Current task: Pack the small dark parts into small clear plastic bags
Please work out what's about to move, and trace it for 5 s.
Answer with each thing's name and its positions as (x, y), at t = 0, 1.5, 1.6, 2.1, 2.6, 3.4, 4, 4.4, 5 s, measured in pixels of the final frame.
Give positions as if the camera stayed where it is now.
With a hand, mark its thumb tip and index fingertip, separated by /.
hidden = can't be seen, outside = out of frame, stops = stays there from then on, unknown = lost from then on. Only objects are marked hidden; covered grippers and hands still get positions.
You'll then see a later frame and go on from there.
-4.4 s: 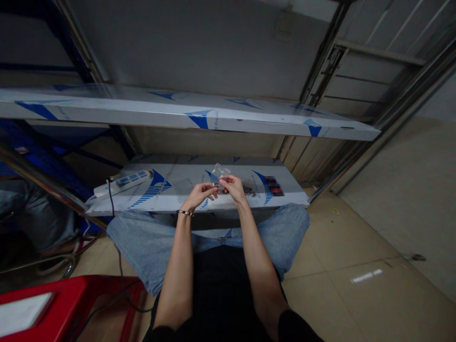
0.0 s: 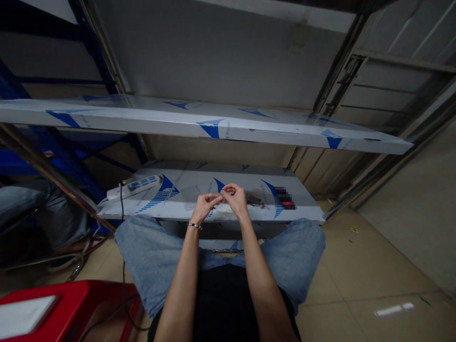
small dark part: hidden hidden hidden hidden hidden (232, 197) (231, 191) (226, 186) hidden
left hand: (223, 197)/(223, 199) (226, 200)/(230, 202) (226, 201)/(231, 202) (220, 195)/(220, 199) (218, 194)/(222, 188) (208, 187)/(222, 189) (211, 188)/(221, 188) (218, 188)/(227, 196) (220, 189)/(226, 202)
right hand: (222, 191)/(223, 190) (228, 190)/(227, 191) (245, 188)/(243, 191) (242, 203)/(240, 201) (233, 201)/(232, 199) (233, 200)/(231, 198) (233, 184)/(232, 184) (223, 185)/(225, 183) (224, 186)/(228, 188)

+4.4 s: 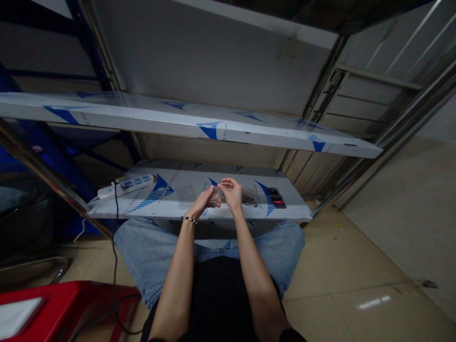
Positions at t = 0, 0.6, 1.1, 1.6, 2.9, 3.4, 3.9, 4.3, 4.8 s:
left hand: (214, 187)/(222, 195) (216, 188)/(221, 201) (215, 188)/(218, 202) (216, 190)/(221, 199) (219, 197)/(218, 190) (220, 195)/(216, 194) (218, 194)/(216, 193) (215, 191)/(214, 193) (213, 188)/(212, 187)
right hand: (219, 184)/(220, 183) (220, 185)/(223, 187) (217, 189)/(220, 191) (217, 189)/(221, 193) (219, 191)/(219, 192) (219, 191)/(220, 192) (220, 195)/(221, 192) (218, 200)/(219, 199) (221, 199)/(222, 199)

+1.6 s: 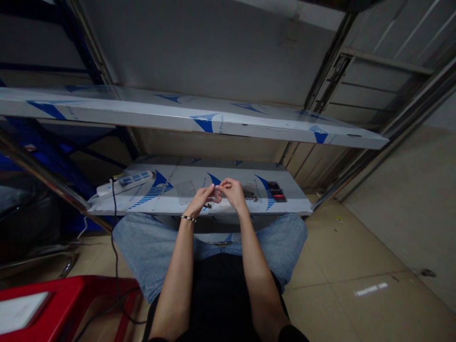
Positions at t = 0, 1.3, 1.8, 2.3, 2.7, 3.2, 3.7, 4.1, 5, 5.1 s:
small clear plastic bag: (214, 196) (213, 183) (212, 183) (216, 184) (215, 190) (214, 191) (202, 192) (209, 196) stops
small dark part: hidden hidden hidden hidden hidden hidden hidden (228, 193) (221, 190) (219, 190)
left hand: (215, 185)/(220, 194) (218, 192)/(217, 186) (218, 191)/(215, 189) (217, 190)/(215, 188) (213, 186)/(213, 188) (211, 183)/(210, 182) (198, 182)/(197, 184) (210, 186)/(210, 188) (215, 190)/(212, 191) (216, 190)/(213, 191)
right hand: (216, 185)/(220, 188) (217, 187)/(218, 187) (217, 186)/(218, 187) (218, 190)/(219, 187) (217, 196)/(218, 194) (220, 194)/(221, 194) unknown

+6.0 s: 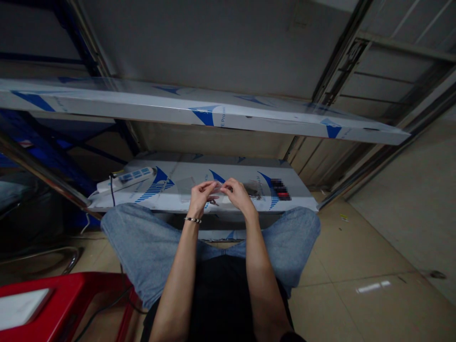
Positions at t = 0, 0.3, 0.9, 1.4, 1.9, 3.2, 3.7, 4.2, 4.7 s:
small clear plastic bag: (215, 194) (217, 193) (219, 180) (224, 183) (232, 180) (215, 189) (217, 192) (213, 191) (206, 186)
left hand: (217, 184)/(218, 185) (219, 186)/(219, 186) (221, 188)/(221, 183) (228, 192)/(225, 186) (227, 188)/(231, 189) (216, 180)/(216, 181) (218, 182)/(217, 185) (211, 180)/(212, 183) (198, 177)/(197, 174)
right hand: (221, 189)/(220, 191) (222, 186)/(221, 189) (224, 170)/(232, 163) (235, 176)/(235, 178) (244, 175)/(243, 176) (219, 179)/(218, 184) (219, 180)/(220, 186) (217, 181)/(217, 188) (223, 182)/(225, 184)

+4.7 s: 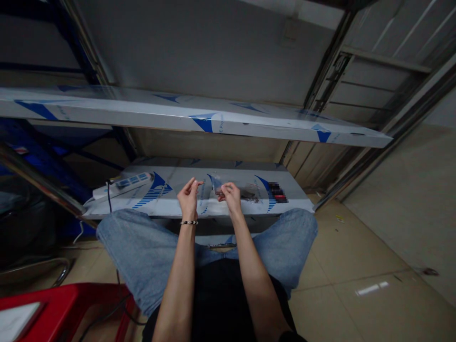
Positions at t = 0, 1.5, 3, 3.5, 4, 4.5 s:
small clear plastic bag: (205, 190) (170, 202) (173, 206) stops
small clear plastic bag: hidden (199, 199) (213, 197) (209, 200) (215, 198) (207, 196)
left hand: (197, 182)/(196, 178) (164, 196)/(163, 197) (212, 199)/(215, 198) (211, 206)/(218, 202) (215, 204)/(217, 202) (209, 198)/(209, 193)
right hand: (221, 186)/(223, 188) (192, 212)/(194, 201) (220, 194)/(209, 197) (211, 207)/(204, 210) (223, 195)/(216, 197) (228, 192)/(229, 191)

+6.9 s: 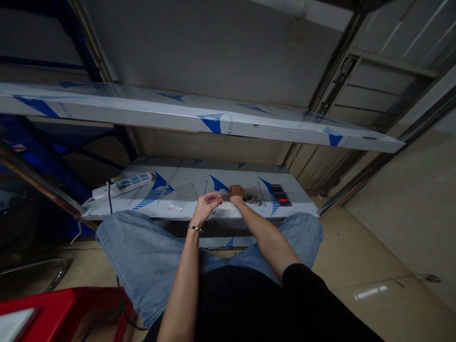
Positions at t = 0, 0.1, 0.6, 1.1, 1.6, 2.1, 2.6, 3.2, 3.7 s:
small clear plastic bag: (218, 200) (218, 203) (219, 205) (218, 204) (212, 206) (222, 212) (220, 206) stops
left hand: (223, 201)/(221, 198) (224, 203)/(220, 200) (225, 211)/(225, 209) (225, 203)/(223, 201) (214, 198)/(209, 202) (227, 215)/(228, 214) (224, 200)/(223, 200) stops
right hand: (229, 192)/(229, 192) (228, 188)/(228, 189) (216, 195)/(217, 194) (223, 193)/(223, 194) (242, 198)/(238, 195) (233, 193)/(233, 193) (232, 194)/(231, 193) (231, 192)/(230, 192) (235, 185)/(235, 186)

